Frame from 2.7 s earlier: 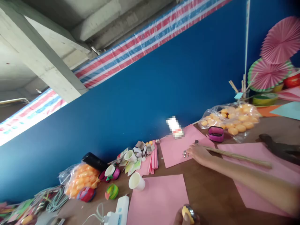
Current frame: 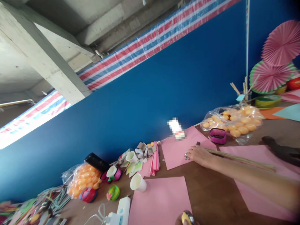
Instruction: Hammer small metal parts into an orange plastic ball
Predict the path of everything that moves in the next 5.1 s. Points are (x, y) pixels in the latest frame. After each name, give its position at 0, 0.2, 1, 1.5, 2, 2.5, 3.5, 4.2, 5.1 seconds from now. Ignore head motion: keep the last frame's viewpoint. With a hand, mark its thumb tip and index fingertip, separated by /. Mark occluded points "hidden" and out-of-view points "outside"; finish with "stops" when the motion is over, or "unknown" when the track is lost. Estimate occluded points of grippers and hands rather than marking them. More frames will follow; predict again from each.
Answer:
orange plastic ball with metal studs: hidden hidden hidden (177, 163) (179, 157) (182, 158) stops

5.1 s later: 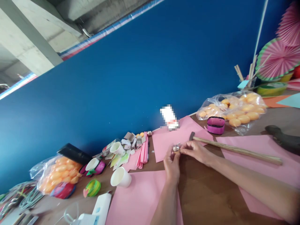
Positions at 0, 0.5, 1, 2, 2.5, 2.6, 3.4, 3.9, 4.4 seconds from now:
orange plastic ball with metal studs: (176, 149) (177, 149) (176, 150) (176, 149) (175, 151) (172, 150) (169, 150) (172, 149) (172, 148)
left hand: (178, 152)/(173, 143) (180, 152)/(175, 143) (176, 151)/(173, 143) (175, 151)/(173, 143) (171, 150)/(171, 144) (167, 149)/(170, 145) (164, 149)/(169, 146) (169, 149)/(168, 144) (169, 149)/(172, 147)
right hand: (181, 150)/(181, 151) (180, 150)/(182, 150) (180, 149)/(179, 146) (180, 150)/(176, 144) (182, 149)/(178, 143) (186, 143)/(181, 140) (184, 148)/(183, 151) stops

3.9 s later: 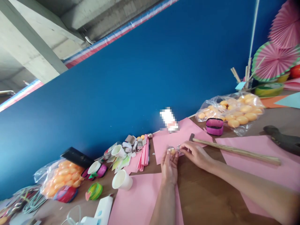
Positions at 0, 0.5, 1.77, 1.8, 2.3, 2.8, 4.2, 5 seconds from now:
left hand: (169, 151)/(168, 146) (169, 151)/(172, 149) (175, 152)/(171, 145) (175, 152)/(171, 145) (176, 152)/(171, 145) stops

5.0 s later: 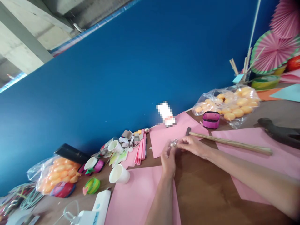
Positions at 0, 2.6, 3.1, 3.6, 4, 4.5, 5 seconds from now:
small hammer with wooden handle: (226, 141) hidden (201, 151) (200, 154) stops
left hand: (175, 147)/(170, 139) (171, 147)/(169, 142) (174, 148)/(169, 140) (168, 147)/(166, 140) stops

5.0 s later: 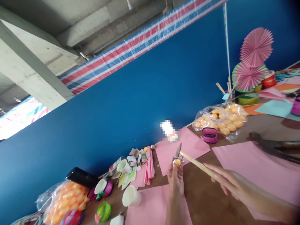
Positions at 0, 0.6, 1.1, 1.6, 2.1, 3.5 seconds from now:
right hand: (219, 173)/(206, 166) (216, 180)/(206, 168) (218, 179)/(207, 168) stops

